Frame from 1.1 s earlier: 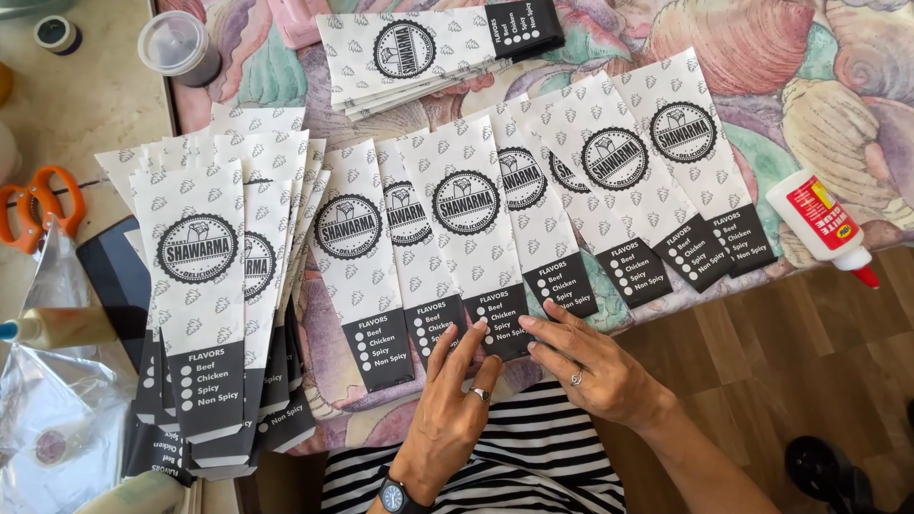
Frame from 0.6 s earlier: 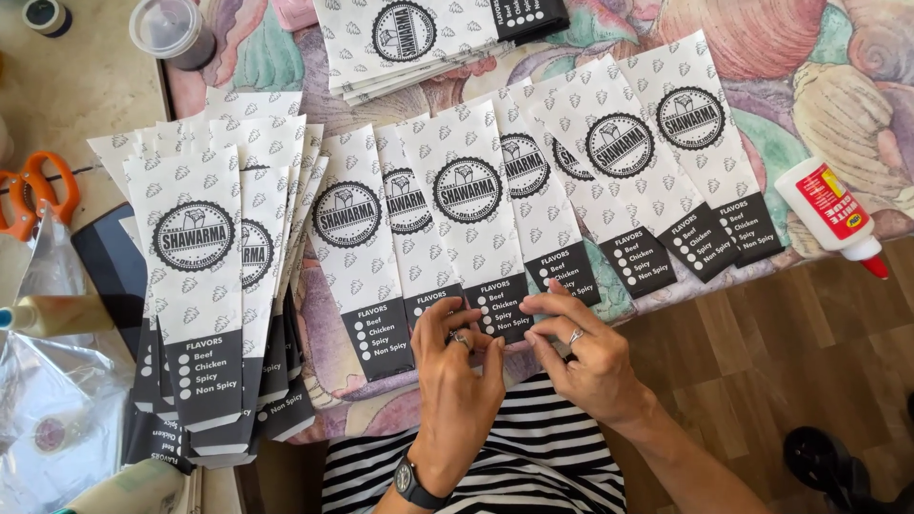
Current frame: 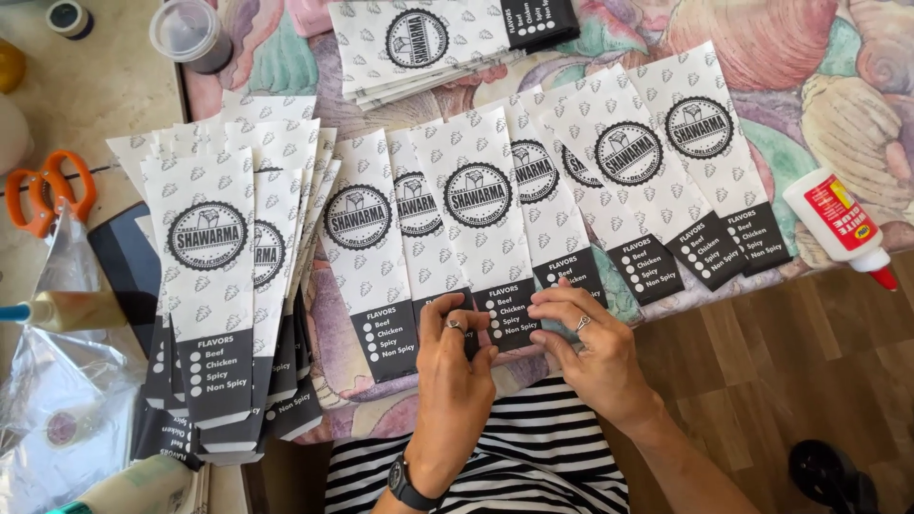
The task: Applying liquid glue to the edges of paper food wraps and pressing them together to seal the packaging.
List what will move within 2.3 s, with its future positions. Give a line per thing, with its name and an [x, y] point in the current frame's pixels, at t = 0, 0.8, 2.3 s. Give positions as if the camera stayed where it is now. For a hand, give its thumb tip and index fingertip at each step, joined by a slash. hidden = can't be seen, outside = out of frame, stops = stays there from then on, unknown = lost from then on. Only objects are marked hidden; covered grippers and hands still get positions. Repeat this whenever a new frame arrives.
left hand: [486, 344]/[484, 331] [488, 350]/[497, 333] [440, 369]/[445, 368]
right hand: [534, 331]/[530, 313] [545, 323]/[536, 313] [485, 363]/[479, 357]

